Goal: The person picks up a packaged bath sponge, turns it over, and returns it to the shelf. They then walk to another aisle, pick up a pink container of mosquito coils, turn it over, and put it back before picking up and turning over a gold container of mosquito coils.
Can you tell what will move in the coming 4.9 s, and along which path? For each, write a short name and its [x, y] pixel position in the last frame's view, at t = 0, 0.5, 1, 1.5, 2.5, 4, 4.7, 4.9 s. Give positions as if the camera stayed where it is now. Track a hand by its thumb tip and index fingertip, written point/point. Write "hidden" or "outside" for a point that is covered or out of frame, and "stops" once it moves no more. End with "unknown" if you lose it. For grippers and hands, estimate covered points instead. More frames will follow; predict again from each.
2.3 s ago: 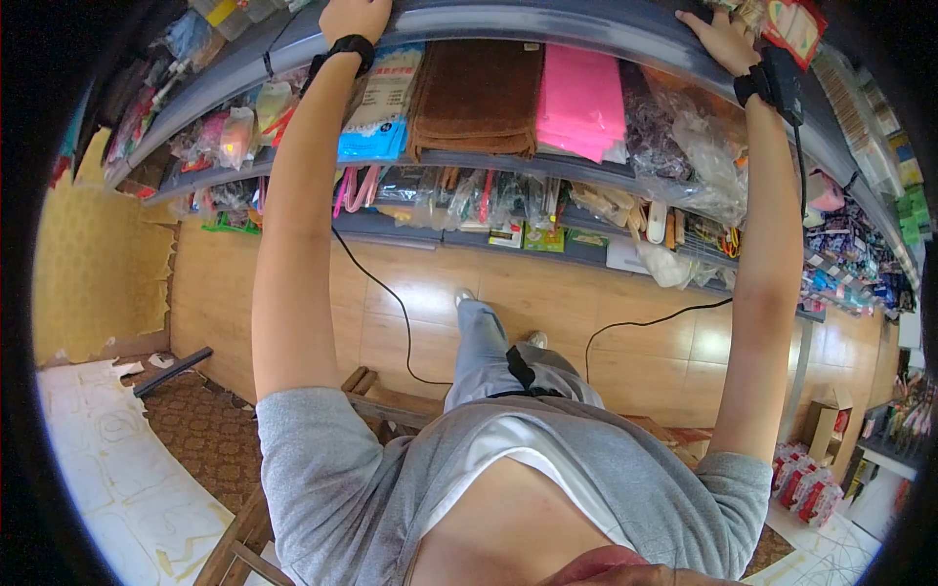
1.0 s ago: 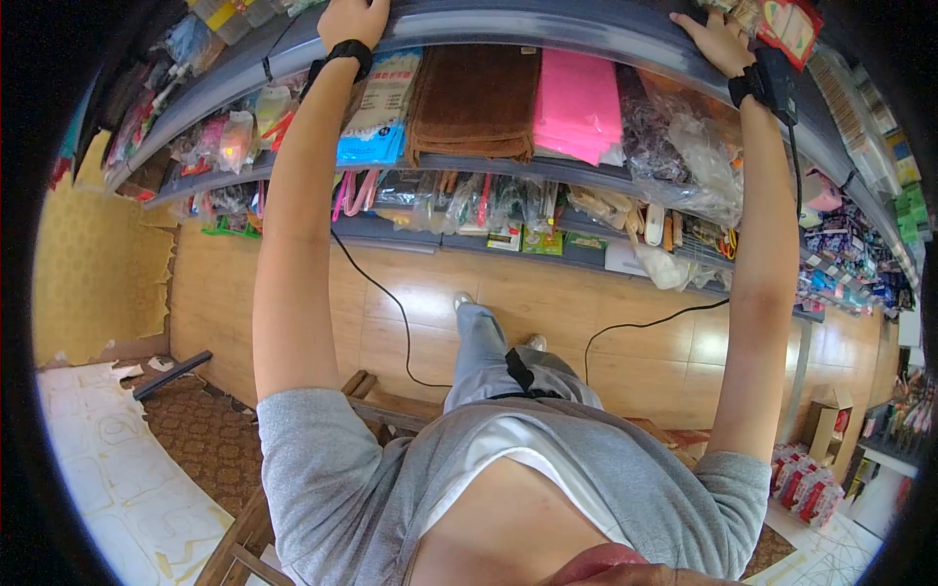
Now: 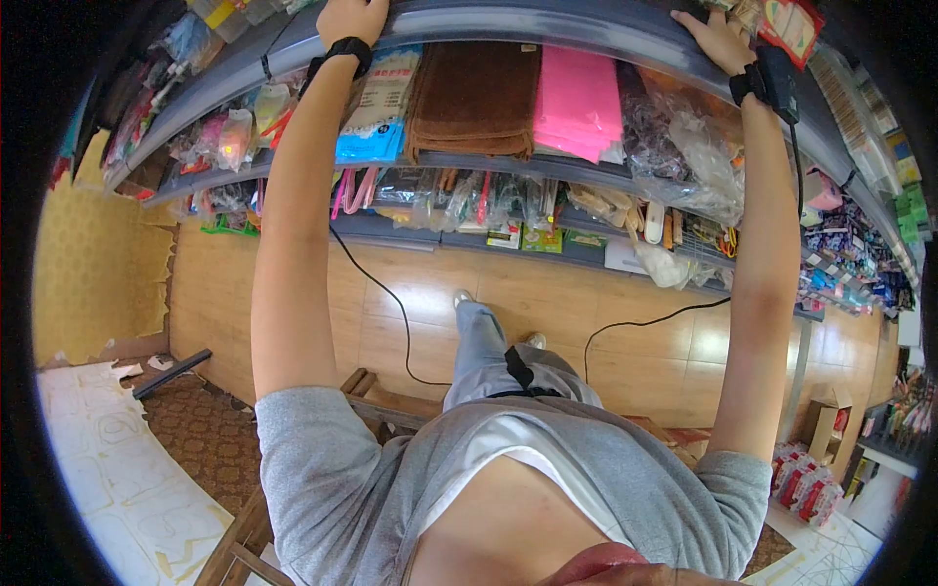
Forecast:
packaged peach-pink bath sponge: [233, 139] [233, 139] [233, 139] [233, 139] [233, 139] [239, 138] [160, 225] [154, 231]
left hand: outside outside outside [407, 328]/[392, 316] [294, 346]/[287, 341] [194, 281]/[196, 275] [163, 243]/[174, 224] [160, 247]/[166, 223]
right hand: [679, 14]/[725, 7] [678, 12]/[724, 8] [696, 8]/outside [579, 272]/[582, 235] [342, 227]/[332, 199] [246, 150]/[260, 147] [174, 238]/[174, 241] [170, 253]/[170, 255]

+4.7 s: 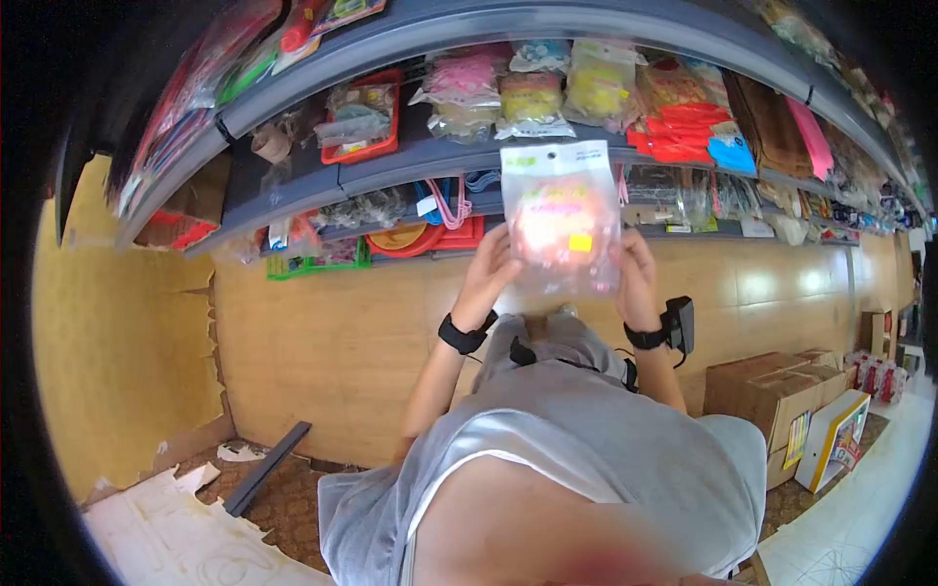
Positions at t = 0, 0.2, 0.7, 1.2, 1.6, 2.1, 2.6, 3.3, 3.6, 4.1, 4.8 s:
packaged peach-pink bath sponge: [560, 220] [581, 231] [602, 232] [600, 226] [579, 211] [613, 198] [603, 230] [596, 254] [597, 255] [572, 225] [596, 254]
left hand: [520, 264]/[508, 226] [560, 271]/[526, 219] [581, 279]/[537, 227] [588, 275]/[542, 217] [569, 258]/[519, 213] [616, 318]/[619, 262] [575, 280]/[532, 215] [534, 266]/[557, 251] [539, 252]/[565, 239] [530, 252]/[551, 228] [549, 246]/[549, 226]
right hand: [613, 247]/[615, 253] [627, 277]/[626, 280] [643, 264]/[640, 219] [632, 245]/[627, 214] [625, 248]/[637, 207] [625, 237]/[626, 207] [626, 258]/[610, 224] [619, 292]/[619, 223] [609, 284]/[623, 222] [616, 266]/[623, 253] [635, 255]/[639, 246]

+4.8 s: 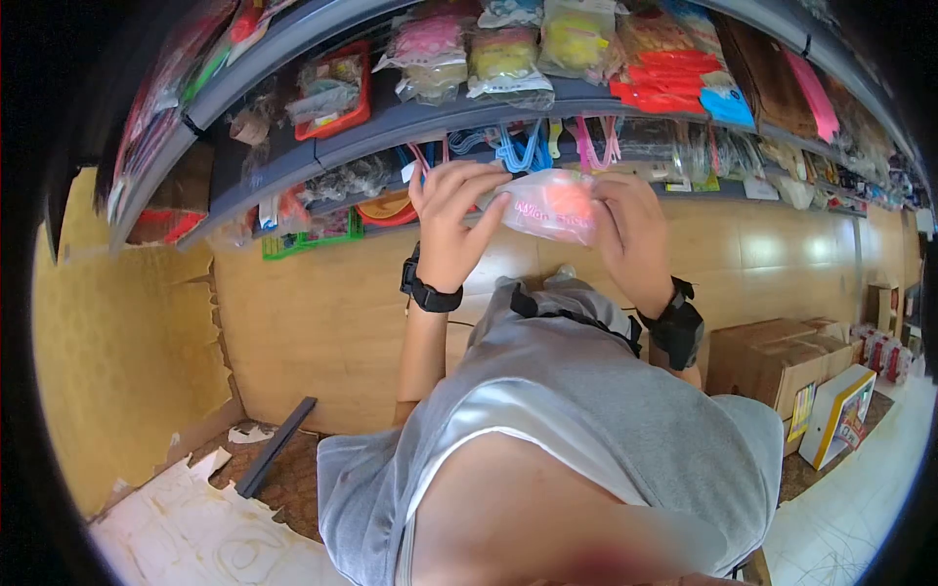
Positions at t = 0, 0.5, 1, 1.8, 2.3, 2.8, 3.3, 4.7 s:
packaged peach-pink bath sponge: [551, 205] [552, 204] [539, 199] [557, 208] [548, 211] [544, 253] [531, 243] [535, 240]
left hand: [505, 200]/[501, 178] [497, 200]/[492, 197] [471, 193]/[466, 189] [514, 232]/[510, 216] [495, 222]/[497, 211] [481, 234]/[487, 232] [468, 243]/[467, 248] [444, 219]/[440, 217]
right hand: [603, 206]/[605, 195] [612, 202]/[616, 190] [604, 221]/[609, 204] [615, 209]/[621, 195] [615, 217]/[614, 204] [608, 231]/[610, 228] [614, 226]/[624, 196] [639, 202]/[639, 199]

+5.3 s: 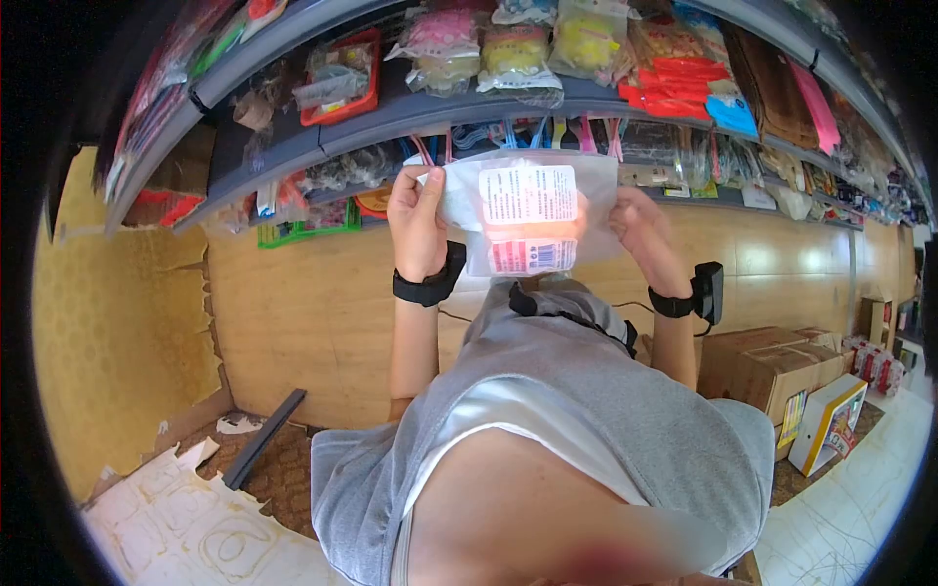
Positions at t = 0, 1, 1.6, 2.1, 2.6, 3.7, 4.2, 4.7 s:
packaged peach-pink bath sponge: [529, 214] [526, 206] [493, 198] [466, 197] [451, 206] [510, 44] [506, 42] [392, 49]
left hand: [434, 173]/[437, 175] [453, 203]/[452, 194] [418, 184]/[424, 181] [433, 201]/[436, 176] [432, 233]/[429, 196] [345, 203]/[353, 189] [330, 168]/[338, 158] [263, 221]/[274, 211]
right hand: [629, 207]/[616, 193] [610, 194]/[604, 186] [585, 198]/[588, 187] [489, 237]/[516, 184] [492, 209]/[496, 185] [531, 57]/[548, 54] [516, 41]/[549, 27] [348, 99]/[369, 73]

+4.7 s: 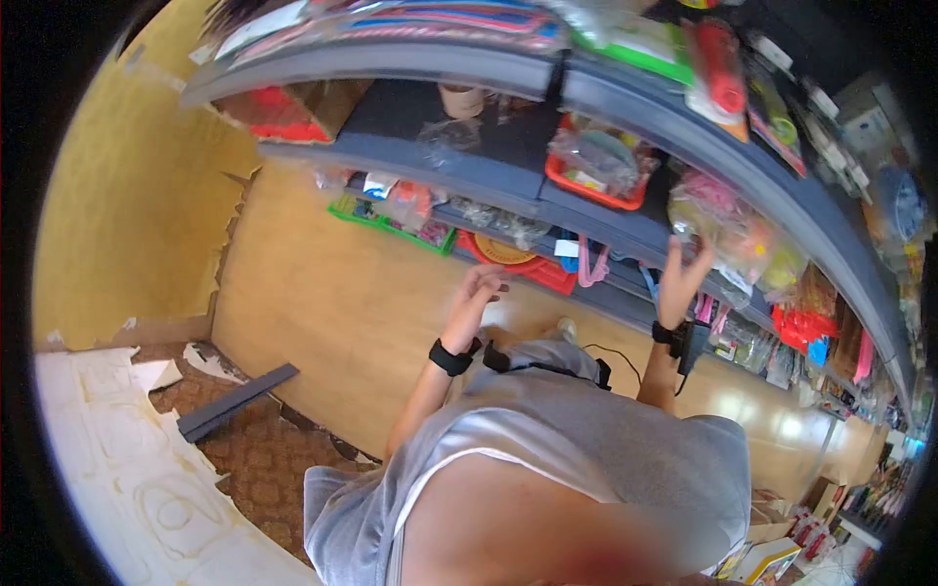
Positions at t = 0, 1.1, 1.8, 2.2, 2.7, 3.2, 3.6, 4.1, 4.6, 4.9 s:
left hand: [493, 281]/[501, 270] [277, 313]/[284, 309] [313, 378]/[317, 383] [239, 341]/[241, 342] [230, 187]/[234, 190] [245, 161]/[247, 165] [247, 120]/[250, 124] [287, 55]/[289, 59] [318, 19]/[318, 22] [322, 32]/[321, 34]
right hand: [672, 239]/[699, 230] [391, 253]/[396, 242] [319, 222]/[329, 223] [290, 218]/[299, 221] [256, 154]/[262, 155] [280, 110]/[287, 111] [300, 89]/[304, 92] [320, 65]/[325, 68] outside outside

